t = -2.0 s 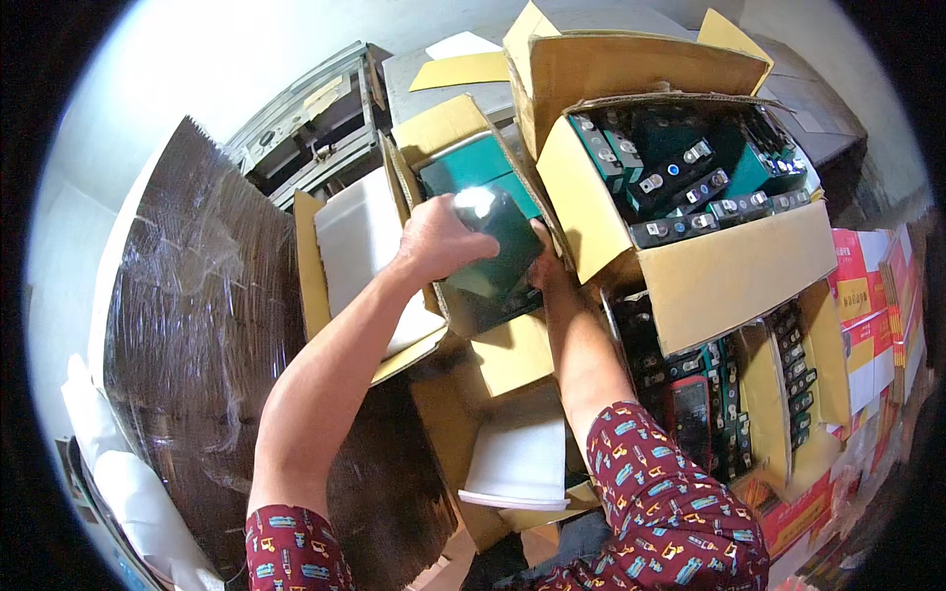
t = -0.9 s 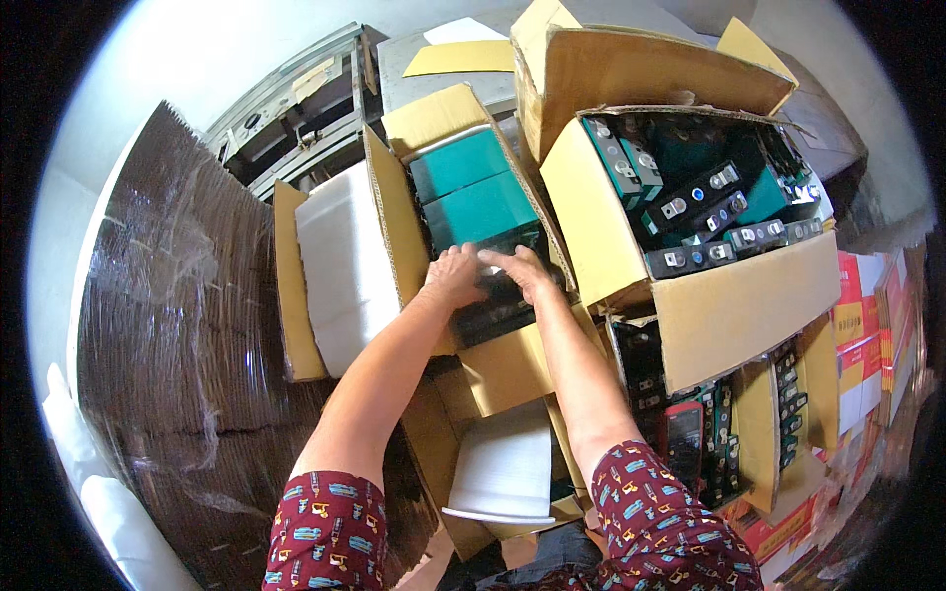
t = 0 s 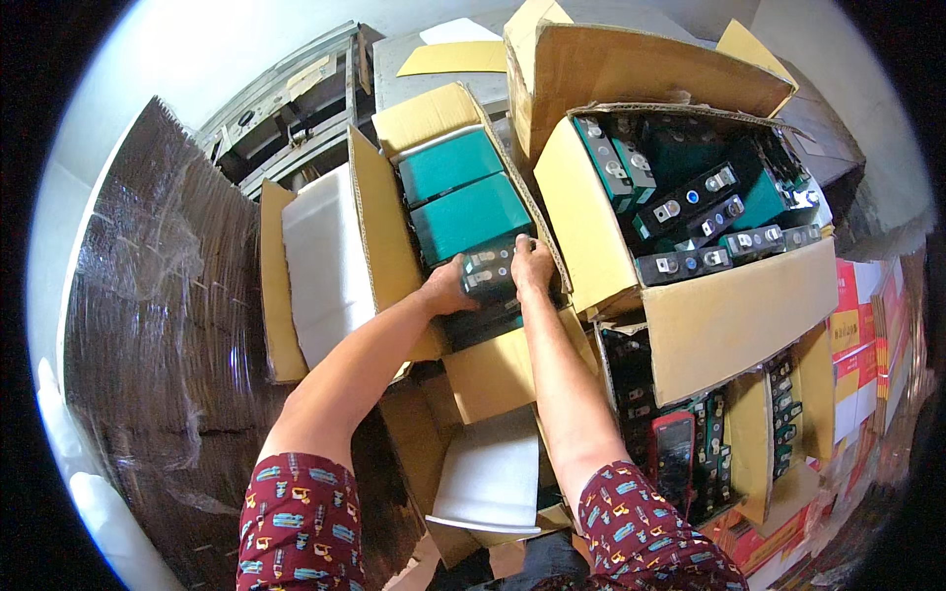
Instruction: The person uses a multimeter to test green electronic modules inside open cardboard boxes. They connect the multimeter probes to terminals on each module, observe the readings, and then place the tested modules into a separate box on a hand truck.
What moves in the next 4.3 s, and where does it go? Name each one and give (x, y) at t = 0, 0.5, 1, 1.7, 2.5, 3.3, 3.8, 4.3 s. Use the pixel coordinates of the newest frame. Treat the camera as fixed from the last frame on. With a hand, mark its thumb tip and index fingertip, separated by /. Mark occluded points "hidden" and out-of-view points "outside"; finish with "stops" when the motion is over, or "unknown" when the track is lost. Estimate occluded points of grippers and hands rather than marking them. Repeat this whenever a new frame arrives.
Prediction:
stack of green battery cells: (491, 270) (476, 268) (481, 264) (486, 259) (508, 267) (487, 277) (507, 268) (476, 290)
white foam sheet: (488, 476) (488, 476) (488, 476) (488, 476) (488, 476) (488, 476) (488, 476) (485, 448)
left hand: (476, 310)/(465, 261) (459, 300)/(443, 255) (461, 296)/(444, 261) (473, 286)/(451, 249) (493, 291)/(491, 249) (443, 303)/(447, 274) (492, 304)/(480, 289) (451, 458)/(454, 446)
right hand: (522, 234)/(522, 243) (511, 229)/(515, 225) (520, 217)/(512, 226) (524, 221)/(515, 238) (544, 255)/(532, 259) (537, 251)/(527, 252) (509, 262)/(526, 260) (562, 443)/(547, 440)

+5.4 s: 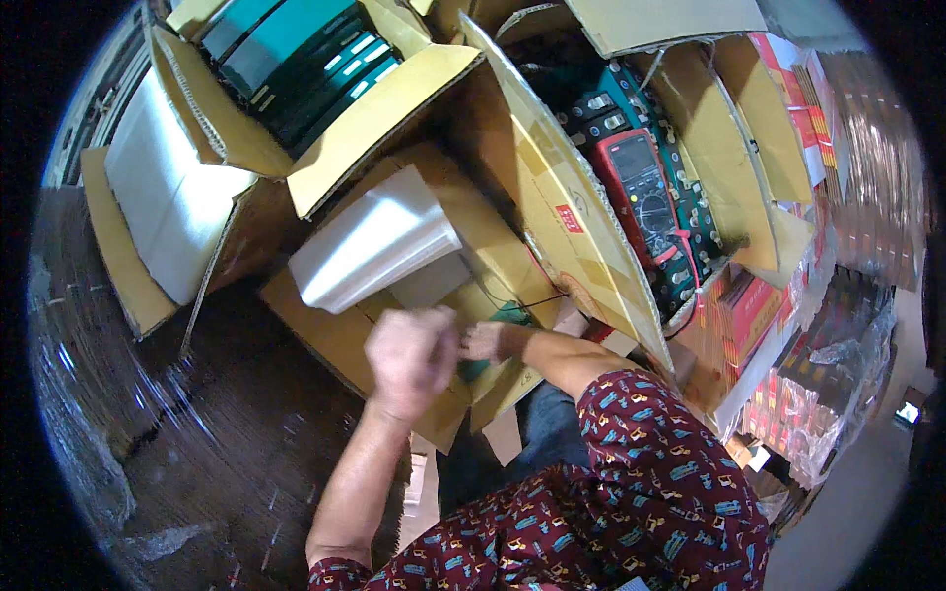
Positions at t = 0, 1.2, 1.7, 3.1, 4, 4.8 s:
green battery cell: (495, 337) (503, 422) (610, 433) (699, 400) (839, 431) (801, 300)
open cardboard box: (421, 295) (421, 295) (415, 302) (472, 444) (423, 309) (445, 444)
red and black multimeter probes: hidden hidden hidden (756, 385) (807, 378) hidden
left hand: (442, 335)/(447, 312) (455, 358)/(432, 325) (474, 386)/(462, 376) (762, 364)/(768, 375) (480, 382)/(476, 362) (503, 518)/(501, 502)
right hand: (483, 363)/(457, 351) (547, 435)/(544, 416) (627, 451)/(631, 435) (739, 404)/(708, 357) (828, 363)/(823, 379) (809, 238)/(755, 216)

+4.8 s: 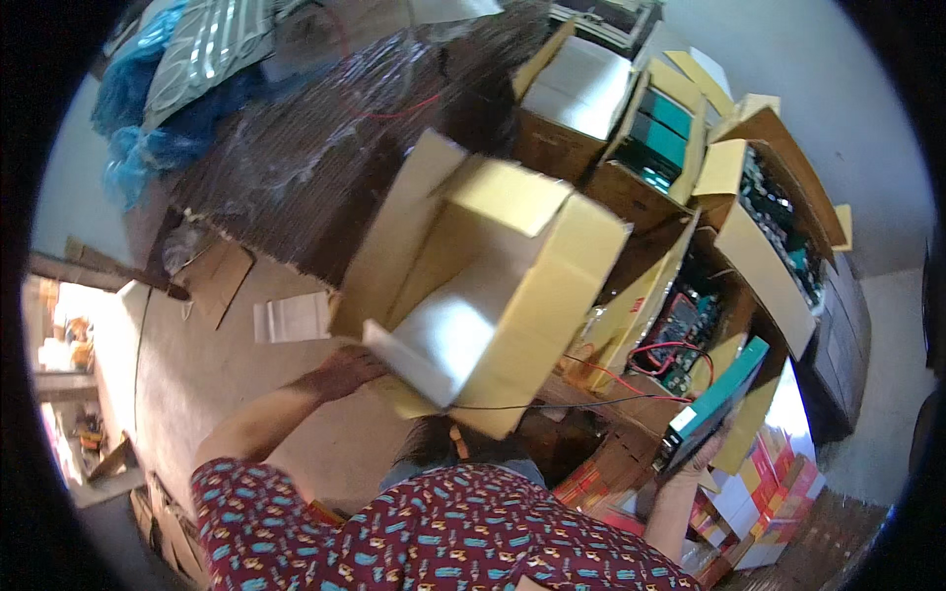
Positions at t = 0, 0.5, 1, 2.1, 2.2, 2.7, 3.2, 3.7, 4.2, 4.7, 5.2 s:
green battery cell: (714, 402) (687, 405) (669, 418) (670, 453) (671, 457) (692, 434) (693, 423) (713, 435) (720, 447) (699, 385) (695, 434)
open cardboard box: (473, 288) (284, 410) (210, 377) hidden hidden hidden hidden hidden hidden hidden hidden
red and black multimeter probes: hidden hidden hidden (507, 110) (518, 91) (653, 282) (662, 344) (693, 365) (689, 367) (718, 320) (704, 430)
left hand: (371, 375)/(389, 369) (249, 382)/(250, 383) (252, 339)/(267, 332) (526, 116)/(534, 126) (533, 87)/(545, 99) (655, 309)/(645, 315) (658, 364)/(648, 368) (689, 388)/(677, 389) (684, 396)/(678, 387) (710, 362)/(705, 343) (698, 424)/(715, 427)
right hand: (733, 413)/(712, 391) (717, 414)/(701, 389) (698, 438)/(676, 400) (694, 464)/(682, 442) (693, 469)/(684, 447) (688, 442)/(697, 442) (682, 425)/(692, 431) (707, 440)/(707, 445) (729, 463)/(728, 466) (684, 442)/(679, 411) (666, 429)/(702, 430)

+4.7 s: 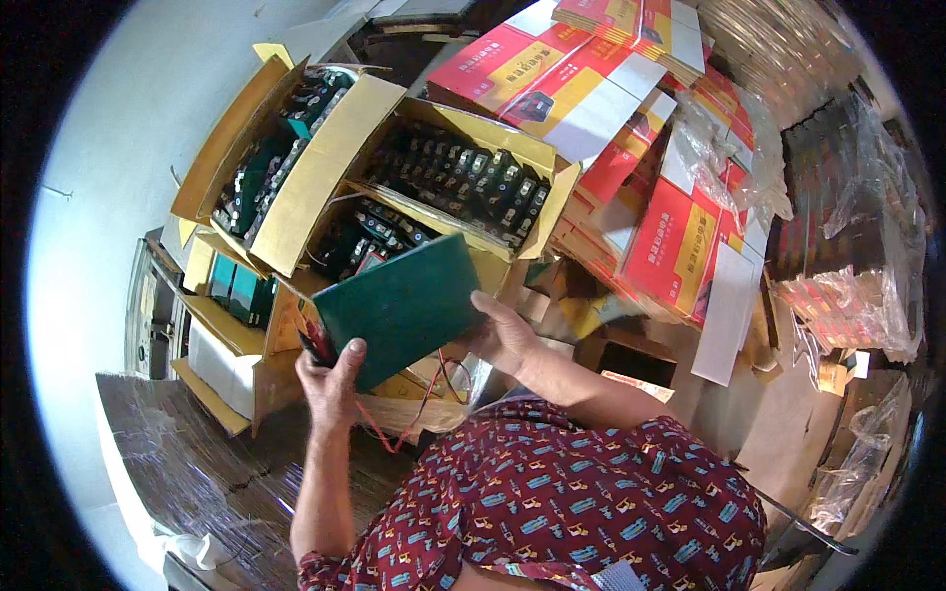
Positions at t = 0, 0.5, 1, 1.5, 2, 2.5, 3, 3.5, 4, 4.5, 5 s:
green battery cell: (399, 310) (459, 293) (472, 221) (464, 222) (464, 222) (467, 226) (460, 227) (470, 224) stops
red and black multimeter probes: (315, 346) (441, 305) (375, 232) (461, 244) (469, 251) (481, 252) (481, 254) (491, 249) (496, 248) (497, 248) (499, 228)
left hand: (356, 342)/(350, 329) (433, 319)/(437, 286) (372, 249)/(379, 251) (464, 260)/(459, 255) (468, 260)/(472, 255) (450, 233)/(465, 240) (456, 231)/(466, 247) (461, 228)/(470, 246) (463, 226)/(473, 245) (467, 225)/(473, 241) (511, 233)/(507, 237)
right hand: (476, 296)/(454, 288) (464, 321)/(464, 267) (474, 233)/(485, 205) (491, 233)/(478, 199) (490, 214)/(482, 204) (497, 216)/(491, 207) (494, 219)/(487, 207) (502, 217)/(497, 204) (507, 214)/(500, 201) (506, 211)/(500, 201) (507, 200)/(499, 191)

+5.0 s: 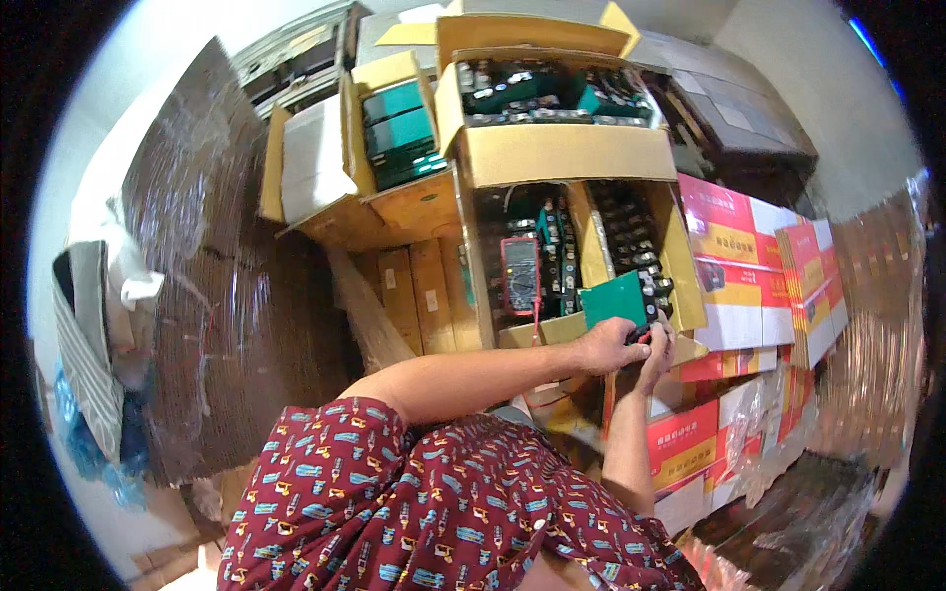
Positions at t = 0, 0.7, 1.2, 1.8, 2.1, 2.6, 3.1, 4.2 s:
green battery cell: (619, 303) (624, 319) (646, 376) (692, 378) (679, 369) (670, 360) (671, 367) (558, 306)
red and black multimeter probes: (639, 337) (446, 333) (436, 348) (442, 356) (458, 358) (533, 322) (520, 374) (468, 323)
left hand: (645, 350)/(633, 345) (465, 336)/(461, 343) (457, 355)/(454, 354) (460, 365)/(459, 365) (474, 368)/(476, 366) (535, 340)/(529, 327) (531, 389)/(519, 378) (502, 344)/(496, 314)
right hand: (659, 325)/(657, 311) (613, 332)/(625, 329) (674, 380)/(677, 372) (708, 386)/(713, 381) (703, 373)/(709, 363) (695, 369)/(705, 355) (702, 373)/(711, 361) (581, 310)/(586, 288)

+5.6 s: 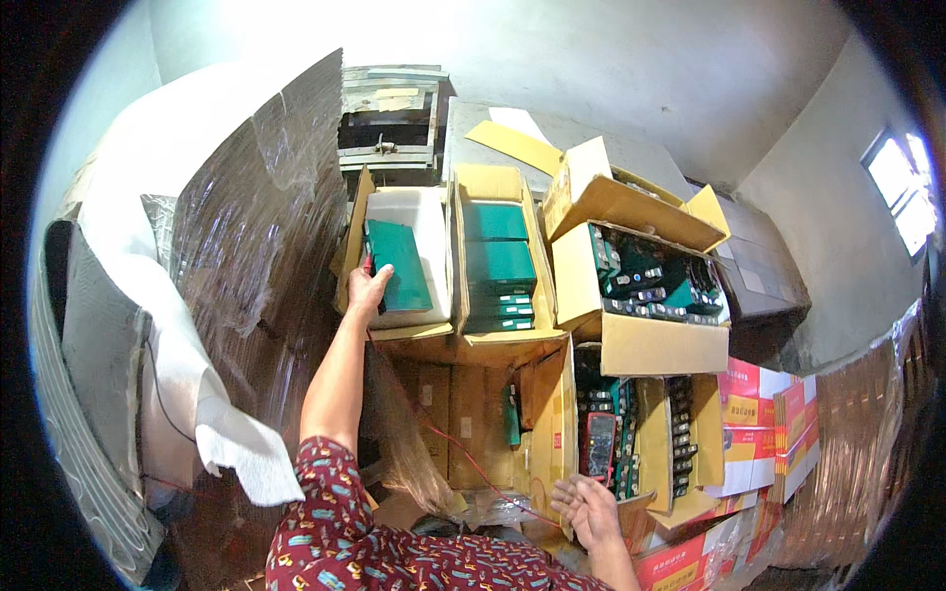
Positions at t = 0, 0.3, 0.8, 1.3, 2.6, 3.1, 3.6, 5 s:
green battery cell: (398, 266) (425, 294) stops
red and black multimeter probes: (367, 263) (394, 294) (378, 295) (543, 434) (623, 513) (616, 506) (650, 505) (638, 507)
left hand: (388, 268)/(382, 272) (414, 292)/(395, 300) (390, 297)/(386, 308) (554, 434)/(558, 448) (528, 509)/(531, 498) (543, 500)/(547, 488) (636, 276)/(640, 202) (644, 479)/(648, 447)
right hand: (581, 483)/(572, 478) (608, 494)/(600, 490) (592, 490)/(585, 485) (549, 489)/(547, 470) (613, 518)/(609, 521) (605, 509)/(603, 517) (633, 501)/(633, 516) (618, 510)/(623, 505)

